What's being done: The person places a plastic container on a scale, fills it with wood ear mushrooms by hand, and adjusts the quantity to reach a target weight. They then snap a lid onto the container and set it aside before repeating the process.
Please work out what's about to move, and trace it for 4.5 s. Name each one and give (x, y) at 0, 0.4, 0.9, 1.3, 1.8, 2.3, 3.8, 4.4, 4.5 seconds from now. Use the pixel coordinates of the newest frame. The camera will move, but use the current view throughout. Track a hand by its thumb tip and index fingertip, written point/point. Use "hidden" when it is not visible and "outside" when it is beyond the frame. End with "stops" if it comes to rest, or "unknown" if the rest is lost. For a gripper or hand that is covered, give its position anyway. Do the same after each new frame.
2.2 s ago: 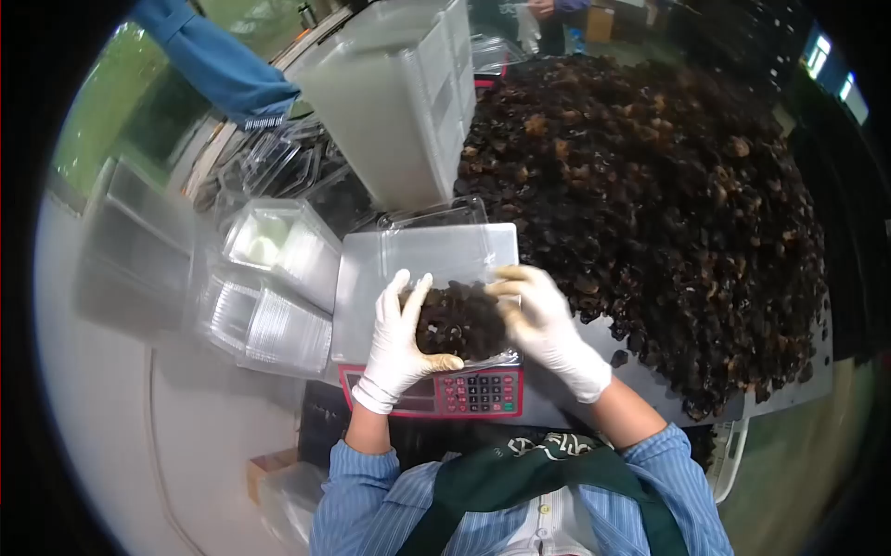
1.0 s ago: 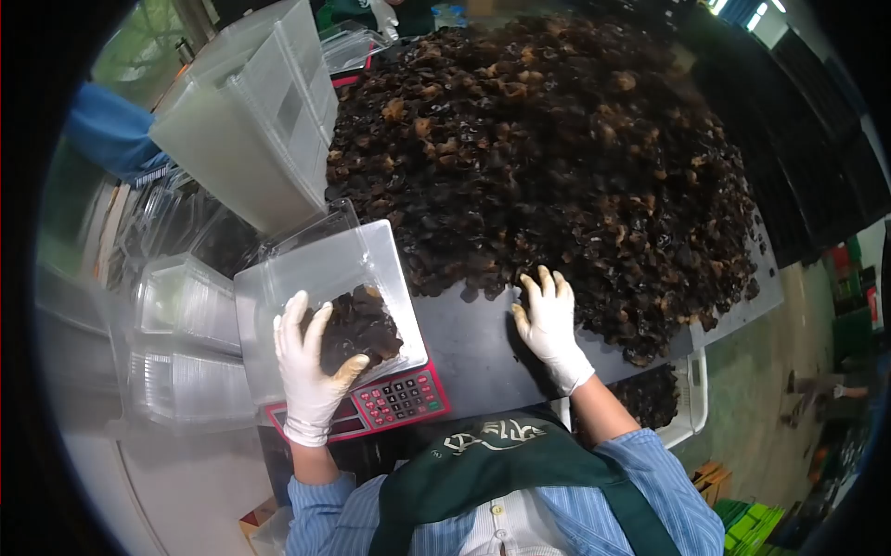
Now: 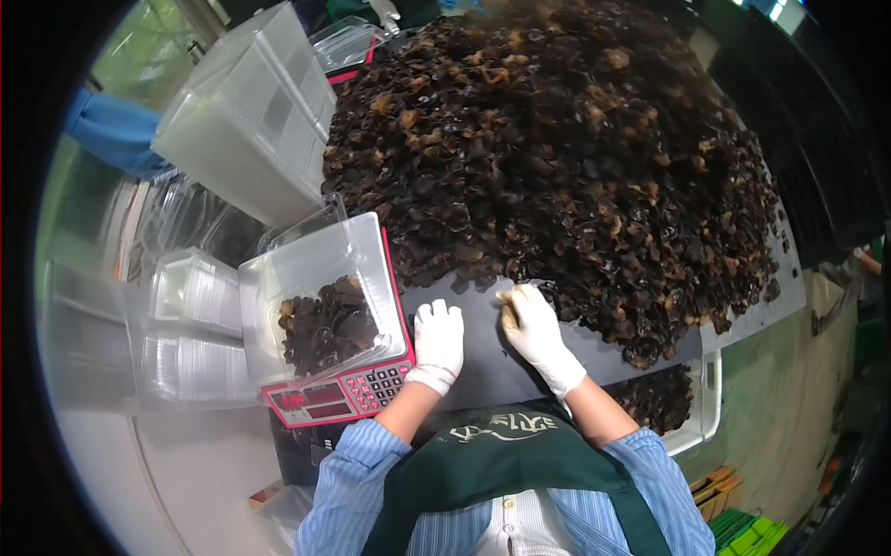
clear plastic clamshell container: (322, 311) (322, 311) (322, 311) (322, 311) (322, 311) (310, 319) (337, 386) (111, 266) (111, 266)
left hand: (452, 327)/(452, 317) (459, 336)/(460, 328) (311, 321)/(302, 300) (309, 342)/(293, 309) (215, 370)/(207, 350) (298, 371)/(290, 346) (333, 410)/(299, 357) (153, 343)/(142, 332) (151, 355)/(145, 348)
right hand: (509, 314)/(502, 296) (499, 299)/(491, 293) (513, 329)/(510, 313) (346, 332)/(315, 296) (382, 246)/(376, 234) (345, 237)/(339, 212) (413, 360)/(408, 346) (422, 343)/(414, 323) (422, 347)/(414, 327)

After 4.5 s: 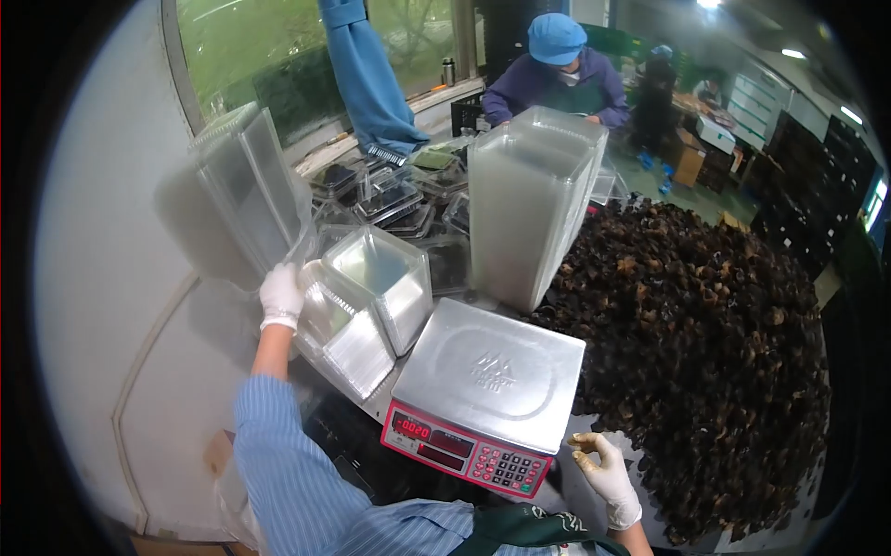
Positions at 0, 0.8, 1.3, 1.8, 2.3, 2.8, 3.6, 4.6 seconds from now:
clear plastic clamshell container: (334, 309) (330, 277) (471, 379) stops
handful of wood ear mushrooms: hidden hidden hidden hidden hidden (617, 479) (597, 479) (582, 489)
left hand: (296, 283)/(293, 272) (282, 253)/(274, 251) (421, 381)/(417, 352) (581, 462)/(596, 434) (612, 476)/(627, 465) (601, 443)/(604, 434) (594, 487)/(614, 458) (576, 506)/(584, 494)
right hand: (572, 456)/(575, 440) (575, 470)/(575, 457) (579, 480)/(578, 466) (662, 480)/(687, 464) (638, 512)/(667, 492) (624, 511)/(636, 502) (592, 507)/(624, 480) (597, 498)/(606, 472)

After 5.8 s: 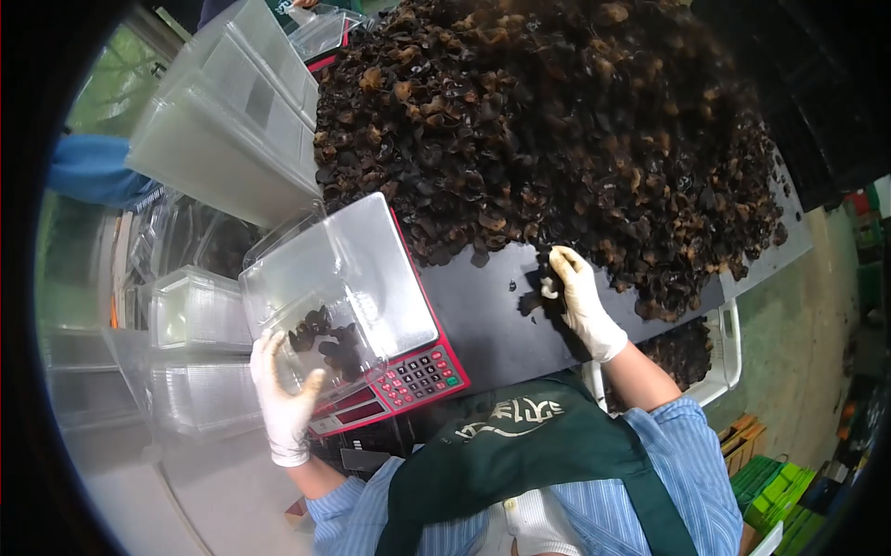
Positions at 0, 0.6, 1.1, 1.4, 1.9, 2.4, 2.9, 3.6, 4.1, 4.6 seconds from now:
handful of wood ear mushrooms: (543, 289) (336, 338) hidden hidden hidden hidden hidden hidden hidden hidden
left hand: (320, 372)/(280, 336) (365, 381)/(274, 321) (363, 368)/(317, 327) (497, 305)/(515, 278) (508, 304)/(518, 279) (522, 240)/(548, 218) (506, 334)/(525, 312) (504, 329)/(509, 307) (552, 344)/(562, 324) (502, 281)/(512, 255)
right hand: (550, 257)/(546, 256) (340, 364)/(326, 341) (523, 325)/(537, 295) (526, 340)/(538, 338) (645, 323)/(649, 323) (544, 319)/(544, 291) (554, 357)/(544, 340) (709, 310)/(712, 298) (595, 327)/(590, 315) (592, 305)/(600, 272)

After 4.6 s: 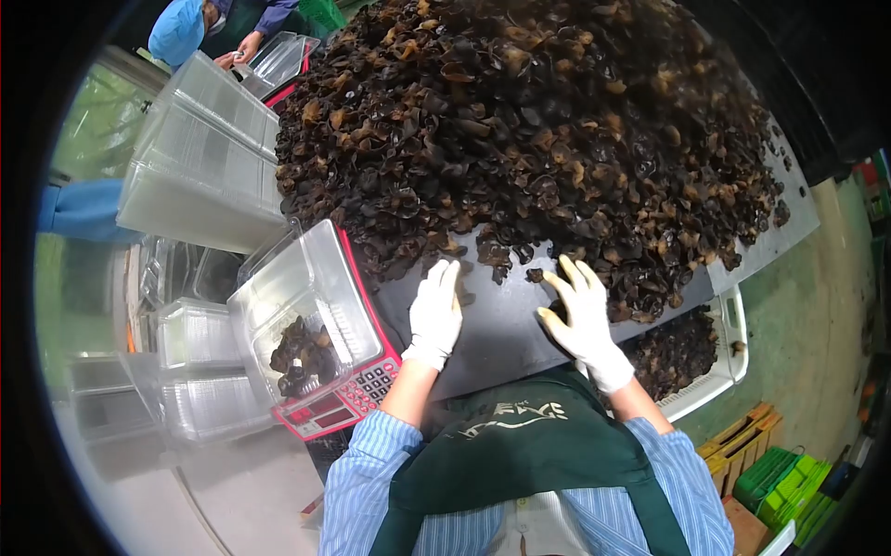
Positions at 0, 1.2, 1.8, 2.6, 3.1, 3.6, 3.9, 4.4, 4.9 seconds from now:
handful of wood ear mushrooms: hidden (486, 329) (479, 350) (269, 361) hidden hidden hidden hidden hidden
handful of wood ear mushrooms: hidden (544, 326) (504, 313) (294, 337) hidden hidden hidden hidden hidden
left hand: (451, 292)/(457, 266) (463, 309)/(458, 286) (489, 350)/(482, 338) (263, 361)/(253, 345) (258, 368)/(245, 343) (358, 374)/(345, 342) (450, 357)/(432, 312) (442, 317)/(424, 274) (444, 276)/(459, 238)
right hand: (545, 312)/(551, 277) (567, 329)/(563, 301) (496, 316)/(495, 302) (301, 337)/(297, 327) (389, 262)/(385, 235) (478, 292)/(475, 283) (442, 283)/(433, 272) (575, 315)/(565, 297) (489, 287)/(489, 261)

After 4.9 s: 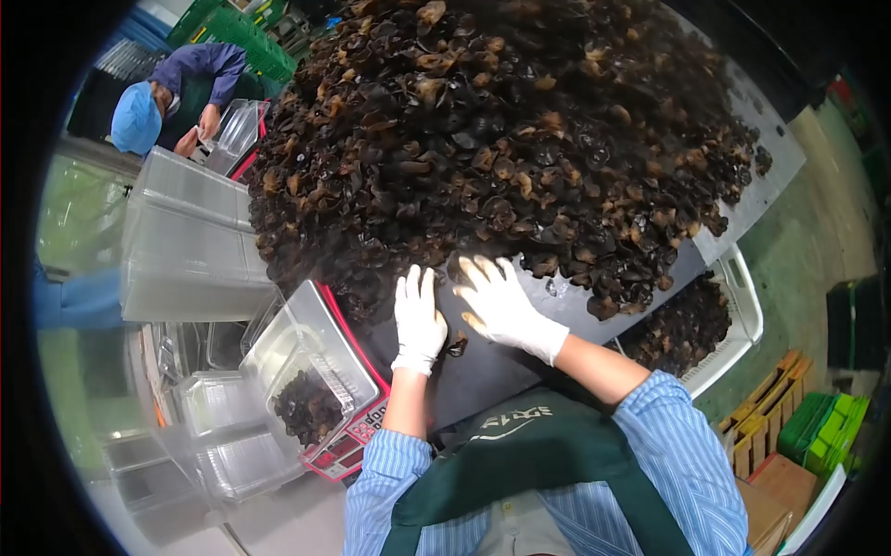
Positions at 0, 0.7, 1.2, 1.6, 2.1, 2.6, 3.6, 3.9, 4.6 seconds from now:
handful of wood ear mushrooms: hidden (437, 332) (437, 332) (437, 332) (457, 325) (376, 401) (289, 411) (293, 405) (293, 414)
small clump of wood ear mushrooms: hidden hidden (456, 282) (493, 307) (508, 334) (526, 313) (275, 393) (297, 378) (359, 336)
left hand: (426, 309)/(431, 271) (427, 321)/(442, 297) (418, 364)/(389, 326) (417, 354)/(382, 315) (472, 336)/(464, 314) (350, 376)/(362, 363) (326, 422)/(276, 391) (328, 425)/(263, 389) (259, 446)/(235, 433)
right hand: (468, 312)/(462, 288) (492, 331)/(479, 313) (478, 303)/(467, 285) (498, 310)/(480, 301) (513, 345)/(499, 327) (519, 305)/(514, 299) (275, 404)/(264, 391) (279, 387)/(272, 378) (335, 309)/(342, 319)

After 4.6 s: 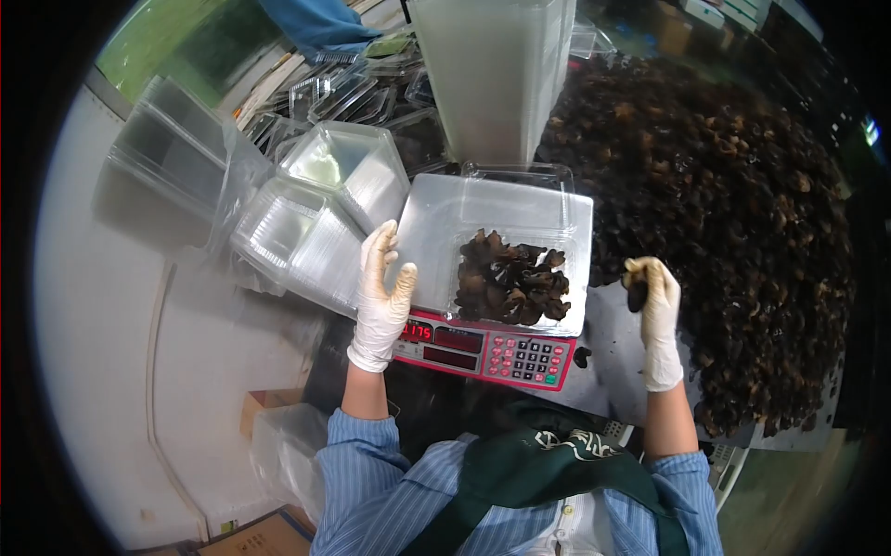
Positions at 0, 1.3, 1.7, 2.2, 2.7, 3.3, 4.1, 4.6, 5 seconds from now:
clear plastic clamshell container: (514, 265) (514, 265) (517, 278) (526, 280) (535, 303) (517, 367) (522, 280) (527, 279) (527, 274)
left hand: (416, 265)/(392, 223) (435, 298)/(423, 270) (434, 301)/(445, 291) (468, 324)/(463, 311) (482, 354)/(464, 297) (460, 341)/(472, 320) (477, 303)/(443, 264) (521, 329)/(467, 260) (525, 322)/(463, 263)
right hand: (652, 259)/(627, 264) (604, 239)/(594, 222) (585, 261)/(580, 238) (585, 318)/(583, 303) (590, 325)/(597, 317) (583, 334)/(593, 336) (577, 343)/(591, 320) (560, 325)/(562, 304) (563, 302)/(571, 300)

